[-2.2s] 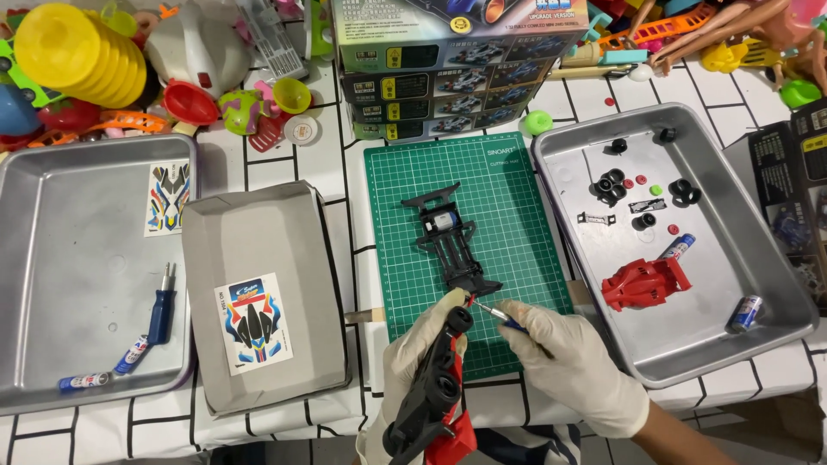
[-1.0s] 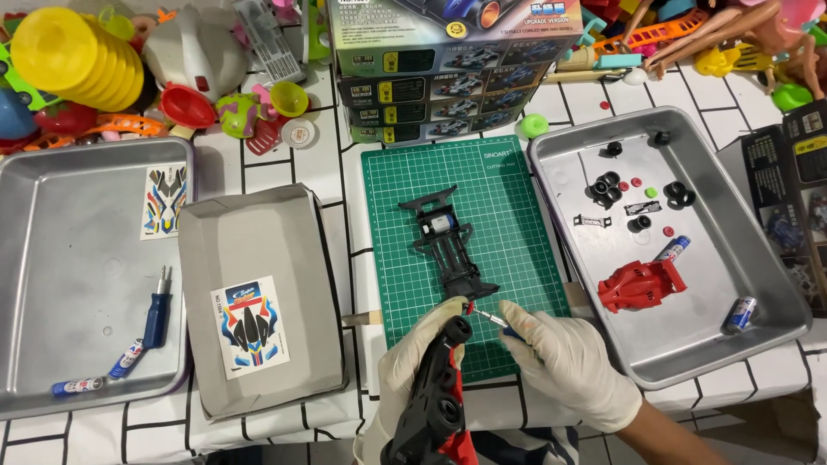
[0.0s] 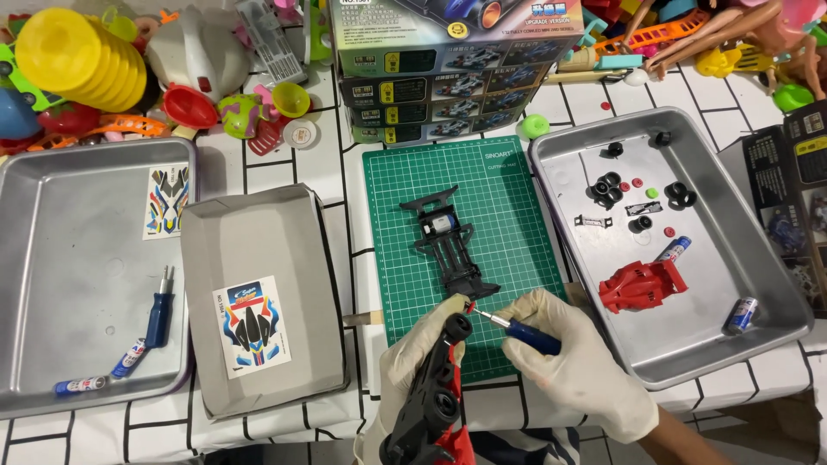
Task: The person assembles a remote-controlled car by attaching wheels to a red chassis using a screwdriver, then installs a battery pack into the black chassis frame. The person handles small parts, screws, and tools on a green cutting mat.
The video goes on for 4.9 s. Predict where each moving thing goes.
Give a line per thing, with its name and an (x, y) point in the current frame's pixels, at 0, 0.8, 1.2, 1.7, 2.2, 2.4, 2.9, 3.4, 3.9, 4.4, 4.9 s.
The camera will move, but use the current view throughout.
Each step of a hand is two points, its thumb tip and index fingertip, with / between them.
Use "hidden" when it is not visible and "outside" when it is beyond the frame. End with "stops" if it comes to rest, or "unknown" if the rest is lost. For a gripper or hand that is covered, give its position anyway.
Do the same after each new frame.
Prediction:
blue-handled screwdriver: (519, 332) (511, 333) (524, 336) (504, 328) (523, 329) (500, 324) (521, 329) (523, 335) (507, 323) (518, 330) (523, 323)
left hand: (426, 365)/(450, 308) (453, 349)/(444, 299) (454, 350)/(446, 302) (480, 255)/(472, 228) (462, 349)/(451, 298) (460, 350)/(449, 299) (461, 351)/(450, 299) (481, 290)/(480, 256) (459, 346)/(457, 297) (457, 345)/(451, 298) (451, 341)/(453, 293)
right hand: (507, 338)/(502, 329) (502, 336)/(498, 311) (502, 334)/(503, 303) (502, 332)/(501, 302) (504, 335)/(499, 312) (500, 329)/(506, 305) (501, 335)/(496, 316) (507, 332)/(510, 318) (502, 331)/(506, 306) (501, 333)/(497, 306) (501, 326)/(496, 313)

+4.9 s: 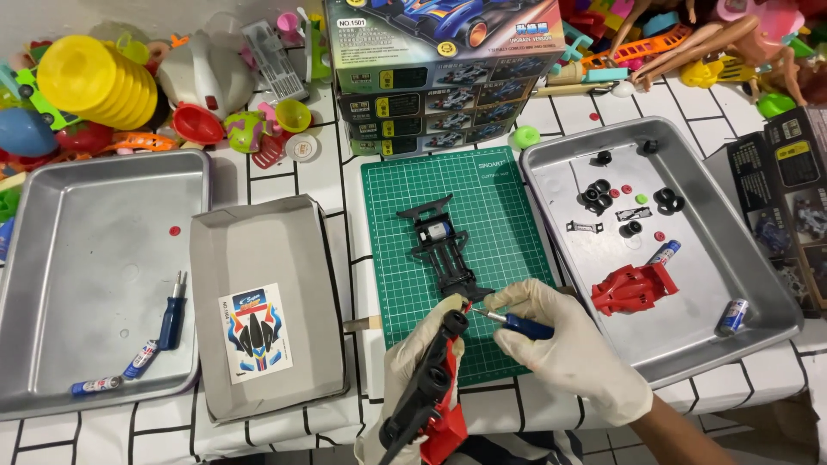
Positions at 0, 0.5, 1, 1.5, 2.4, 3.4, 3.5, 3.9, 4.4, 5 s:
red and black toy car: (430, 386) (427, 384) (423, 385) (429, 381) (426, 384) (430, 389) (428, 385) (426, 373) (402, 358) (404, 367)
blue-handled screwdriver: (517, 324) (517, 318) (488, 315) (490, 310) (489, 315) (507, 327) (511, 329) (493, 314) (517, 301) (509, 320)
left hand: (448, 343)/(449, 296) (445, 349)/(455, 298) (441, 342)/(449, 297) (443, 337)/(445, 296) (457, 349)/(448, 298) (450, 357)/(451, 317) (439, 360)/(453, 329) (439, 336)/(444, 291) (415, 334)/(418, 304) (436, 346)/(431, 300)
right hand: (496, 327)/(491, 315) (495, 322)/(491, 322) (496, 319)/(486, 295) (495, 325)/(491, 303) (494, 328)/(491, 303) (493, 325)/(490, 323) (497, 336)/(494, 315) (486, 319)/(486, 298) (505, 308)/(496, 284) (495, 322)/(486, 302)

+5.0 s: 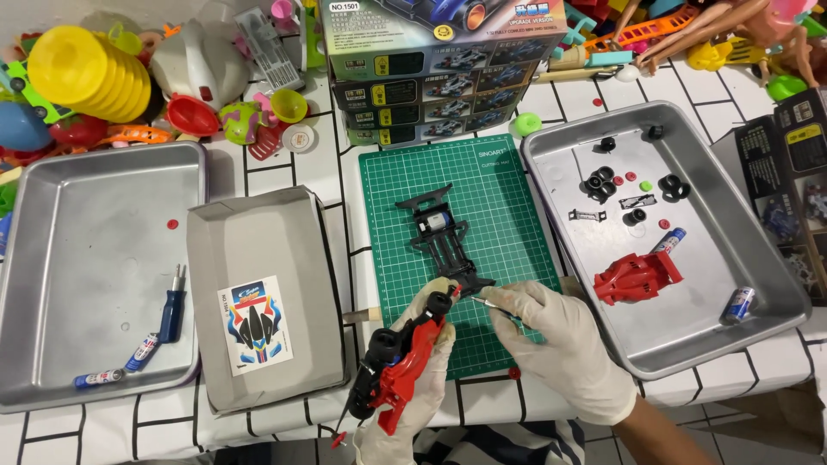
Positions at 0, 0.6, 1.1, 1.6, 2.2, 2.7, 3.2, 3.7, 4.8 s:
red and black toy car: (403, 359) (374, 311) (396, 323) (439, 347) (462, 356) (460, 362) (460, 362) (454, 356) (426, 346)
blue-handled screwdriver: (507, 311) (516, 305) (518, 305) (518, 305) (518, 305) (518, 305) (518, 305) (518, 305) (526, 313)
small red roller: (514, 373) (514, 373) (517, 344) (520, 308) (483, 291) (484, 290) (489, 294) (480, 286) (438, 277)
left hand: (435, 338)/(430, 292) (434, 331)/(438, 322) (441, 350)/(444, 327) (475, 365)/(465, 338) (487, 388)/(480, 375) (494, 394)/(469, 349) (490, 398)/(465, 350) (491, 392)/(472, 352) (458, 364)/(457, 323)
right hand: (495, 313)/(485, 293) (516, 330)/(507, 300) (530, 396)/(506, 366) (525, 324)/(539, 288) (492, 295)/(508, 257) (484, 299)/(506, 249) (488, 290)/(507, 272) (492, 291)/(509, 272) (516, 314)/(511, 280)

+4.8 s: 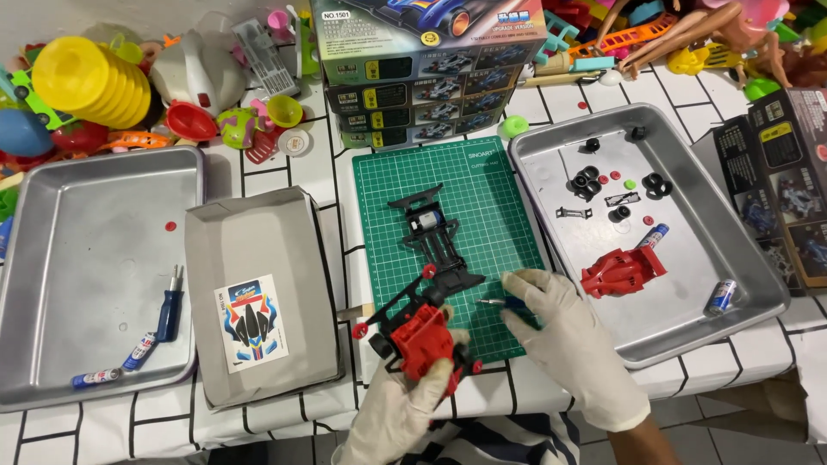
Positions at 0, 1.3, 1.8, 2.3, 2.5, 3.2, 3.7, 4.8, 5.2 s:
red and black toy car: (419, 338) (393, 310) (392, 299) (415, 303) (420, 310) (430, 315) (436, 311) (454, 319) (457, 320)
blue-handled screwdriver: (514, 305) (518, 312) (526, 308) (508, 330) (470, 334) (455, 344) (471, 356) (503, 363) (493, 368)
small red roller: (429, 271) (393, 232) (381, 229) (412, 234) (423, 251) (430, 253) (432, 255) (452, 262) (457, 266)
left hand: (449, 355)/(449, 317) (404, 310)/(417, 285) (322, 344)/(332, 268) (348, 309)/(409, 252) (375, 308)/(426, 243) (403, 293)/(428, 256) (405, 307)/(437, 261) (430, 311)/(459, 273) (433, 314)/(462, 272)
right hand: (506, 309)/(500, 275) (529, 323)/(523, 297) (518, 311)/(518, 285) (485, 331)/(502, 302) (460, 343)/(468, 308) (448, 353)/(470, 319) (476, 358)/(475, 329) (487, 372)/(491, 339) (493, 371)/(488, 330)

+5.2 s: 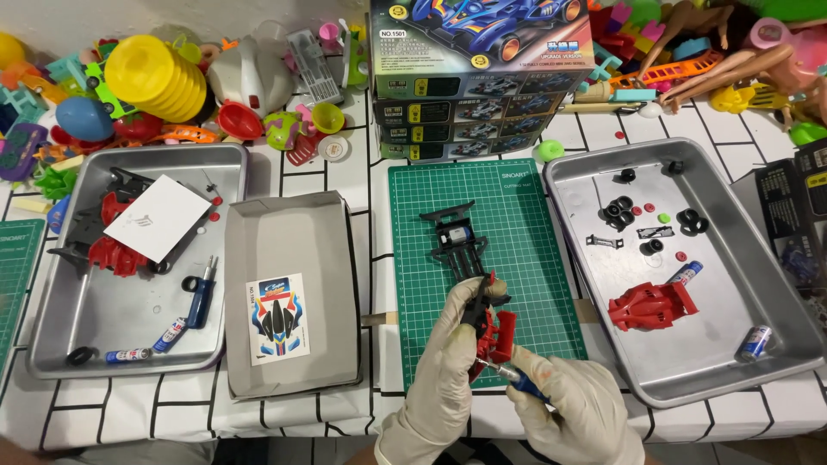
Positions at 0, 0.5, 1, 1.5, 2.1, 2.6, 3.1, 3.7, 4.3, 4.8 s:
blue-handled screwdriver: (522, 382) (527, 384) (528, 375) (521, 374) (550, 378) (554, 375) (553, 376) (536, 378) (540, 379) (552, 377)
right hand: (517, 387)/(515, 346) (514, 389)/(523, 352) (515, 379)/(513, 368) (505, 376)/(515, 342) (527, 389)/(530, 360) (536, 384)/(526, 357) (529, 379)/(528, 367) (531, 380)/(533, 353) stops

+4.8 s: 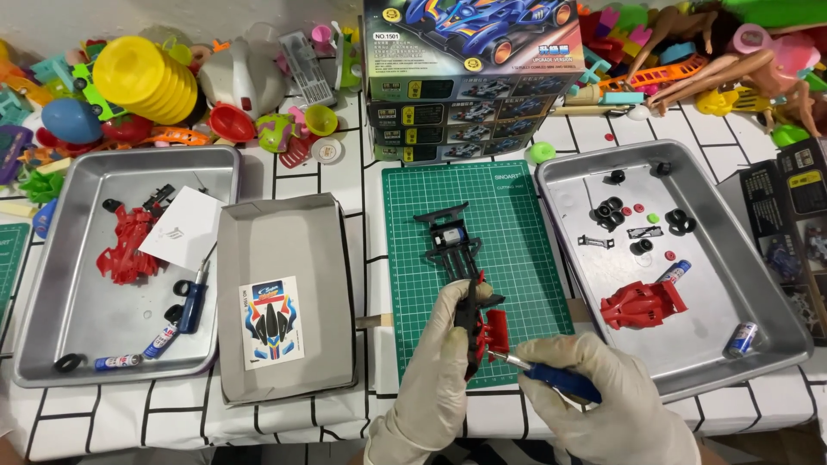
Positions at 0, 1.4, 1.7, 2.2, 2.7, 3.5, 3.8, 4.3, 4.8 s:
red and black toy car: (482, 328) (467, 315) (466, 318) (462, 346) (466, 348) (470, 353) (467, 353) (469, 356) (469, 362)
blue-handled screwdriver: (545, 375) (490, 285) (497, 287) (504, 322) (508, 322) (507, 320) (515, 323) (523, 327) (528, 322)
small red roller: (481, 276) (457, 250) (467, 248) (480, 271) (482, 271) hidden hidden hidden hidden
left hand: (461, 327)/(485, 288) (437, 288)/(428, 262) (426, 306)/(425, 257) (445, 288)/(446, 274) (453, 296)/(457, 281) (458, 299)/(466, 289) (458, 301)/(464, 293) (464, 305)/(473, 298) (465, 311)/(474, 303)
right hand: (525, 380)/(528, 353) (477, 295)/(475, 282) (487, 290)/(482, 280) (487, 324)/(488, 304) (483, 325)/(490, 300) (497, 327)/(505, 297) (499, 332)/(499, 307) (507, 334)/(505, 317) (511, 331)/(507, 313)

